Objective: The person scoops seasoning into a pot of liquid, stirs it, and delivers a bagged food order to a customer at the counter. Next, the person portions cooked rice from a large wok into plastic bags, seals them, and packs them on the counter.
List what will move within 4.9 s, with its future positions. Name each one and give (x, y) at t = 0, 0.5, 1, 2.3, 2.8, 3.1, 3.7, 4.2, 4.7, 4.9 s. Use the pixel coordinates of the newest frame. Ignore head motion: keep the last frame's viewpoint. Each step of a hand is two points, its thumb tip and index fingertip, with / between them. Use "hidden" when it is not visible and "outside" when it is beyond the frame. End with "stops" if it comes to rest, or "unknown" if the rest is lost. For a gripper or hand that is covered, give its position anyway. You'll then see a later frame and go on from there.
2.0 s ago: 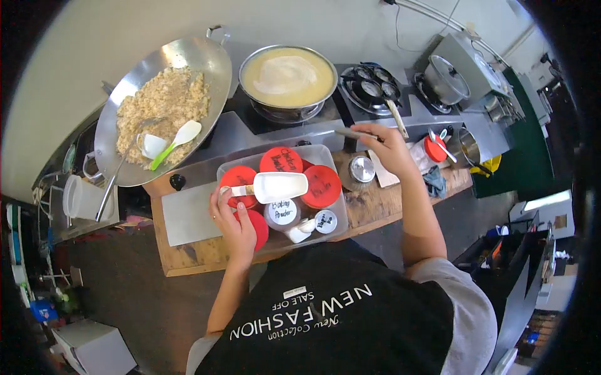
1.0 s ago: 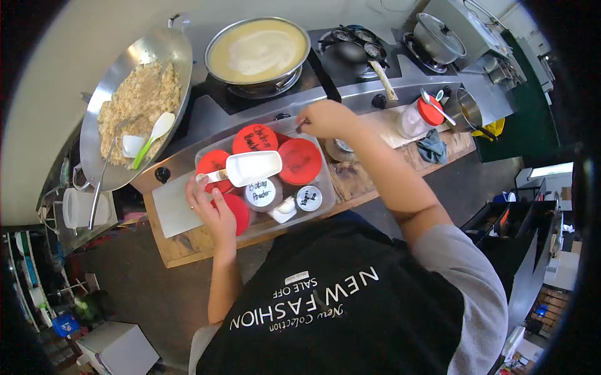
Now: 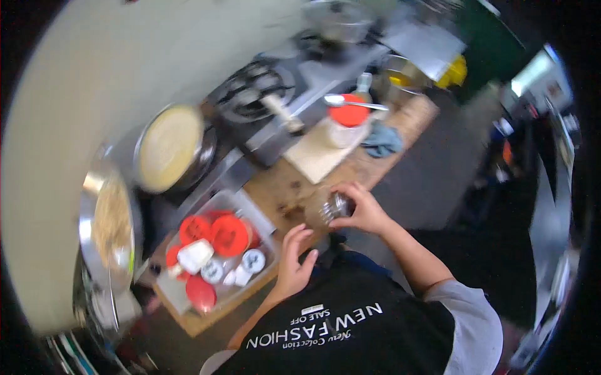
glass spice jar with metal lid: (329, 208) (447, 236) (543, 198) (547, 140) (534, 153) (537, 191) hidden hidden hidden hidden
left hand: (312, 253)/(302, 231) (413, 203)/(427, 215) (524, 167)/(524, 181) (523, 128)/(522, 130) (526, 106)/(528, 111) (534, 123)/(534, 125) (539, 148)/(537, 151) (540, 139)/(538, 140) (532, 102)/(529, 104) (535, 97)/(532, 100)
right hand: (335, 226)/(333, 192) (437, 261)/(453, 224) (536, 207)/(545, 192) (547, 140)/(550, 137) (532, 153)/(536, 160) (535, 192)/(539, 202) (531, 233)/(531, 240) (533, 224)/(534, 231) (525, 146)/(524, 147) (530, 125)/(528, 127)

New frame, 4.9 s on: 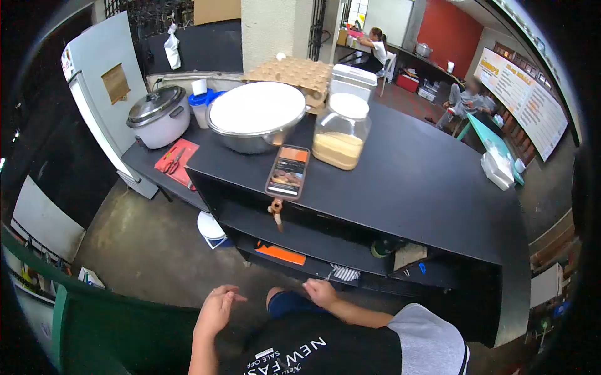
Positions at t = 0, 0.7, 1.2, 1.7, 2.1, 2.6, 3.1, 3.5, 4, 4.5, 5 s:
left hand: (232, 292)/(243, 299) (142, 273)/(137, 265) (138, 255)/(137, 261) (130, 261)/(128, 271) (124, 286)/(129, 293) (122, 290)/(127, 295) (86, 295)/(90, 299) (101, 291)/(106, 293) (101, 232)/(104, 233) (119, 213)/(122, 213) (167, 175)/(173, 170)
right hand: (305, 286)/(310, 288) (213, 241)/(208, 240) (171, 204)/(171, 210) (129, 193)/(130, 198) (103, 191)/(102, 193) (44, 195)/(43, 198) (23, 202)/(23, 204) (14, 204)/(15, 207) (18, 201)/(20, 199) (33, 173)/(36, 174) (78, 208)/(79, 210)

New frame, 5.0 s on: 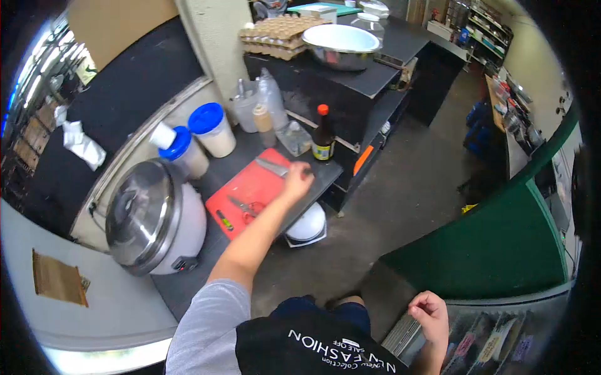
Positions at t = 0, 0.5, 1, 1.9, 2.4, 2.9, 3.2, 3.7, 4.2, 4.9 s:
dark sauce bottle with red cap: (323, 137) (328, 136) (385, 164) (466, 100) (497, 86) (504, 88) (497, 85) (487, 75) hidden hidden
left hand: (311, 178)/(306, 168) (340, 123)/(330, 118) (395, 148)/(393, 142) (478, 86)/(478, 84) (504, 73)/(505, 72) (508, 75)/(510, 75) (502, 65)/(503, 65) (483, 58)/(482, 60) (493, 76)/(493, 76) (492, 68)/(493, 68)
right hand: (408, 313)/(410, 307) (437, 175)/(434, 169) (421, 118)/(420, 117) (468, 95)/(466, 91) (496, 76)/(498, 77) (502, 82)/(504, 80) (496, 75)/(497, 75) (486, 66)/(486, 66) (484, 69)/(484, 69) (476, 67)/(475, 67)

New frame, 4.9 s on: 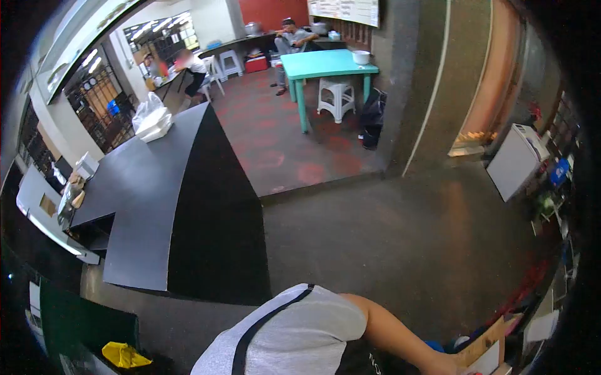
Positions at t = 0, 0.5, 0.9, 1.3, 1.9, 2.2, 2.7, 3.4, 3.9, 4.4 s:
left hand: outside (406, 257)/(416, 229) (342, 196)/(333, 179) (365, 164)/(357, 149) (268, 131)/(258, 120) (219, 118)/(211, 108) (187, 128)/(174, 127) unknown
right hand: (380, 342)/(381, 339) (373, 297)/(373, 295) (372, 263)/(372, 261) (399, 217)/(398, 217) (351, 171)/(351, 170) (306, 165)/(304, 166) (291, 153)/(289, 155) (270, 134)/(268, 137) (264, 124)/(260, 127) (179, 67)/(176, 63)

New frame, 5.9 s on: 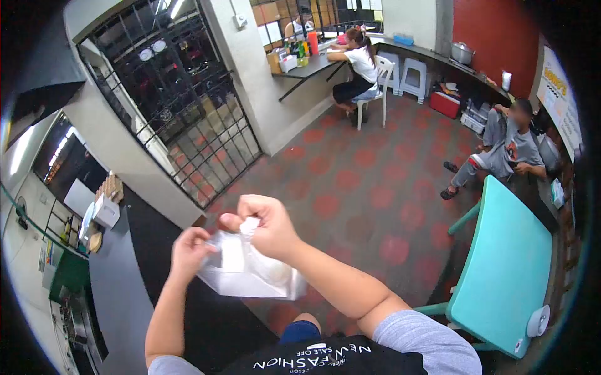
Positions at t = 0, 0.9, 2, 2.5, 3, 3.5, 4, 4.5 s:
plastic bag with white takeout boxes: (252, 265) (340, 95) (314, 46) (318, 47) (320, 47) (322, 27) (323, 27) (324, 33)
left hand: (211, 249)/(207, 239) (314, 79)/(315, 78) (310, 38)/(310, 37) (311, 53)/(318, 54) (312, 45)/(316, 47) (312, 53)/(316, 55) (319, 58)/(319, 59) (319, 59)/(319, 59)
right hand: (223, 220)/(256, 223) (348, 76)/(360, 76) (311, 36)/(310, 37) (315, 29)/(314, 29) (320, 34)/(316, 33) (320, 22)/(317, 20) (320, 20)/(319, 19) (321, 26)/(321, 25)

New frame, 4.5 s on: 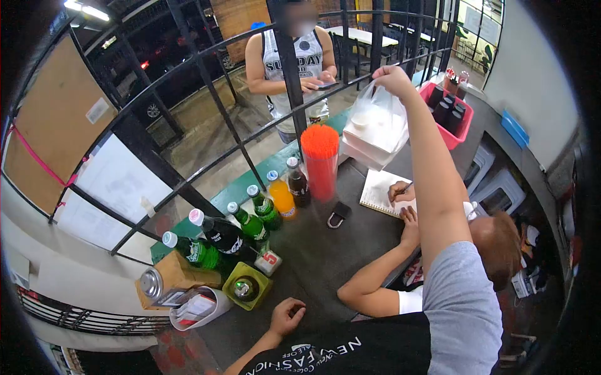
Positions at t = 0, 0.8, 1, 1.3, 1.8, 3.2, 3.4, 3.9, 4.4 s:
plastic bag with white takeout boxes: (376, 129) (388, 132) (391, 141) (388, 143) (382, 140) hidden hidden hidden hidden
right hand: (375, 84)/(374, 79) (394, 98)/(394, 96) (392, 107)/(392, 104) (391, 108)/(390, 105) (386, 101)/(388, 87) outside unknown

